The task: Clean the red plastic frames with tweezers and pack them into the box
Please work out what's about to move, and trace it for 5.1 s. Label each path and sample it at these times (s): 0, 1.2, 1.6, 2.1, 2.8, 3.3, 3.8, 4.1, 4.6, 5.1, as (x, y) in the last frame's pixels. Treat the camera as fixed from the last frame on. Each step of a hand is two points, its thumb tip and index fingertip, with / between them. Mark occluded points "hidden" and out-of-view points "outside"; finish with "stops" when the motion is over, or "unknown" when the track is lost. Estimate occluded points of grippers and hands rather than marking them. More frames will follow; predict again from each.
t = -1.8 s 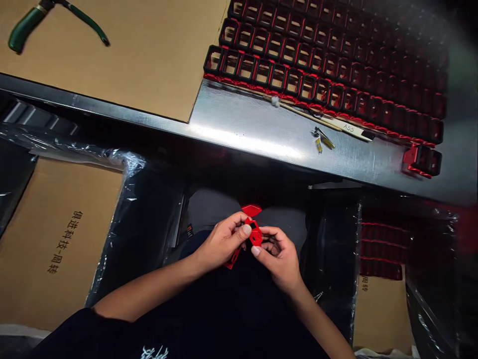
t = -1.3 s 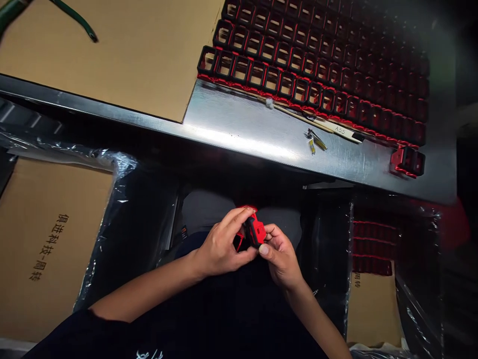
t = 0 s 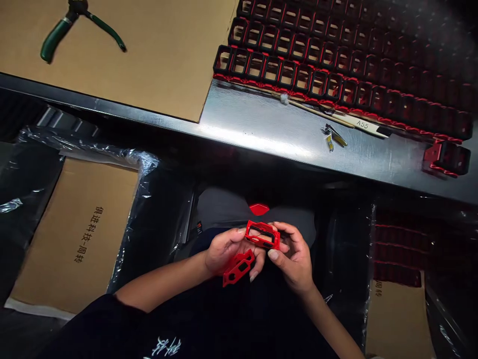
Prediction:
red and black plastic frame: (262, 235) (271, 248) (372, 270) (417, 295) (433, 278) hidden hidden hidden hidden hidden
red and black plastic frame: (238, 267) (255, 251) (279, 247) (278, 244) (276, 240) (294, 239) (279, 240) (275, 236) (272, 235) (271, 237)
left hand: (249, 230)/(282, 250) (265, 263)/(277, 229) (289, 256)/(303, 234) (280, 234)/(274, 228) (300, 225)/(291, 221) (285, 260)/(292, 234) (277, 260)/(292, 223) (271, 251)/(286, 220) (268, 251)/(281, 217) (264, 249)/(281, 219)
right hand: (268, 250)/(275, 227) (283, 248)/(274, 239) (392, 269)/(373, 259) (428, 291)/(431, 295) (456, 278)/(451, 275) (283, 224)/(279, 217) (275, 228)/(277, 212) (286, 234)/(282, 229) (282, 237)/(274, 232) (280, 240)/(275, 234)

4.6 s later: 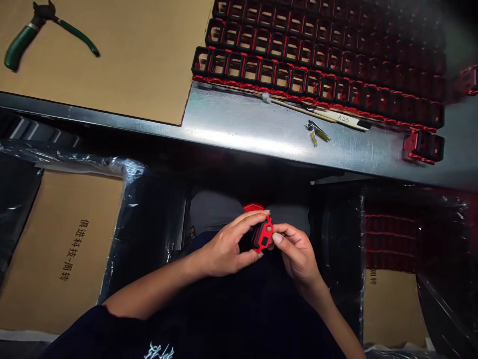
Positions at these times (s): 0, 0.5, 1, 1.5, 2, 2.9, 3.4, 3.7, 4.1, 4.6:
red and black plastic frame: (263, 234) (262, 236) (262, 235) (262, 238) (258, 238) (253, 239) (259, 240) (259, 242) (260, 242) (262, 247)
left hand: (260, 250)/(270, 216) (256, 249)/(270, 217) (252, 253)/(260, 223) (260, 249)/(254, 245) (259, 248)/(248, 248) (270, 259)/(261, 221) (265, 261)/(266, 224) (263, 258)/(257, 213) (260, 253)/(249, 213) (263, 255)/(254, 221)
right hand: (273, 235)/(265, 231) (270, 238)/(265, 233) (266, 243)/(267, 238) (265, 244)/(265, 240) (263, 244)/(262, 240) (263, 248)/(254, 249) (266, 244)/(259, 243) (269, 244)/(264, 240) (271, 245)/(267, 236) (271, 249)/(267, 247)

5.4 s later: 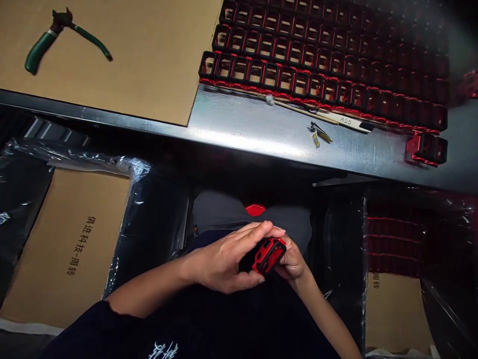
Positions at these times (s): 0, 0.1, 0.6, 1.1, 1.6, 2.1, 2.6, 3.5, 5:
red and black plastic frame: (268, 255) (268, 255) (246, 230) (248, 240) (258, 251) (255, 249) (250, 245) (251, 246) (251, 263)
small metal clipper-style tweezers: (318, 134) (318, 134) (318, 134) (268, 244) (273, 263) (269, 260) (267, 250) (316, 138) (316, 138)
left hand: (261, 278)/(275, 224) (263, 277)/(275, 224) (255, 257)/(256, 209) (255, 269)/(255, 216) (262, 277)/(272, 228) (259, 279)/(269, 226) (257, 277)/(262, 224) (253, 267)/(252, 227) (255, 279)/(254, 252)
right hand: (275, 259)/(269, 250) (276, 258)/(268, 250) (313, 158)/(327, 145) (280, 247)/(273, 237) (268, 272)/(262, 271) (264, 270)/(260, 269) (270, 259)/(263, 261) (256, 245)/(251, 238) (256, 260)/(245, 257)

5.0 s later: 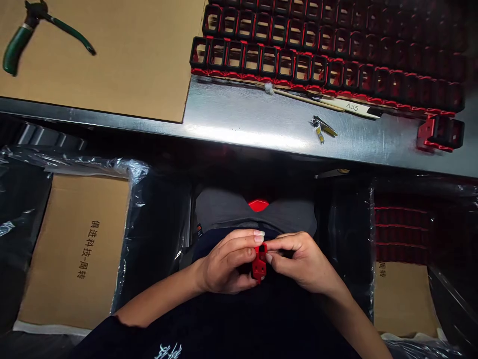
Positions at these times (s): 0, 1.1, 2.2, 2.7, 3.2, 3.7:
red and black plastic frame: (258, 262) (247, 243) (252, 237) (249, 236) (252, 235) (239, 233)
left hand: (263, 277)/(260, 251) (243, 275)/(246, 227) (257, 259)/(251, 224) (256, 259)/(249, 224) (258, 258)/(251, 222) (255, 251)/(241, 213)
right hand: (263, 258)/(252, 256) (252, 253)/(244, 245) (262, 244)/(246, 231) (259, 241)/(245, 232) (262, 241)/(249, 229) (260, 244)/(247, 233)

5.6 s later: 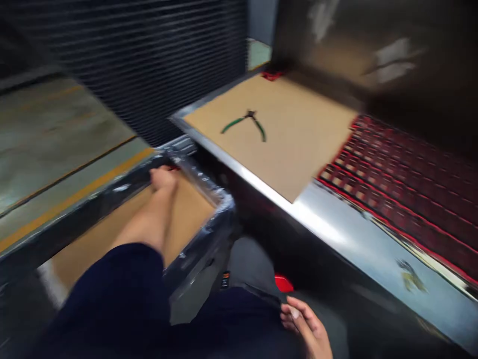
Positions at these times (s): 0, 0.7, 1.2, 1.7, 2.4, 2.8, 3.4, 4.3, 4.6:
red and black plastic frame: hidden outside (324, 311) (318, 351) (313, 354) outside outside stops
right hand: (292, 307)/(285, 300) outside outside/(299, 321) outside/(333, 340) outside/(340, 353) outside/(331, 343) outside/(331, 343) outside/(325, 344) outside/(326, 348)

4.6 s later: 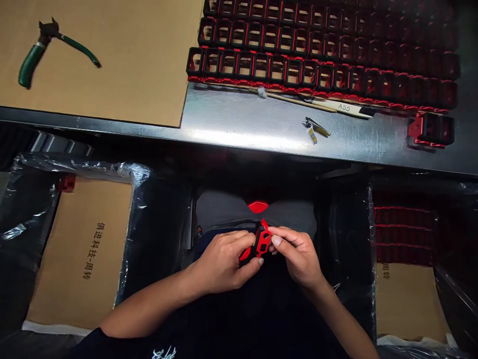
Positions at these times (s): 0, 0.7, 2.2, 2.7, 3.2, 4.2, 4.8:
red and black plastic frame: (262, 239) (262, 241) (265, 238) (264, 236) (265, 241) (268, 250) (265, 241)
red and black plastic frame: (246, 254) (246, 251) (244, 244) (244, 244) (243, 251) (238, 253) (241, 242)
left hand: (259, 257)/(260, 256) (261, 262)/(272, 254) (266, 259)/(268, 235) (266, 257)/(267, 227) (262, 254)/(259, 238) (259, 263)/(267, 231) (259, 261)/(261, 231)
right hand: (270, 237)/(262, 231) (269, 237)/(263, 229) (267, 247)/(259, 245) (269, 245)/(259, 245) (278, 242)/(275, 233) (270, 266)/(267, 259) (276, 247)/(262, 246)

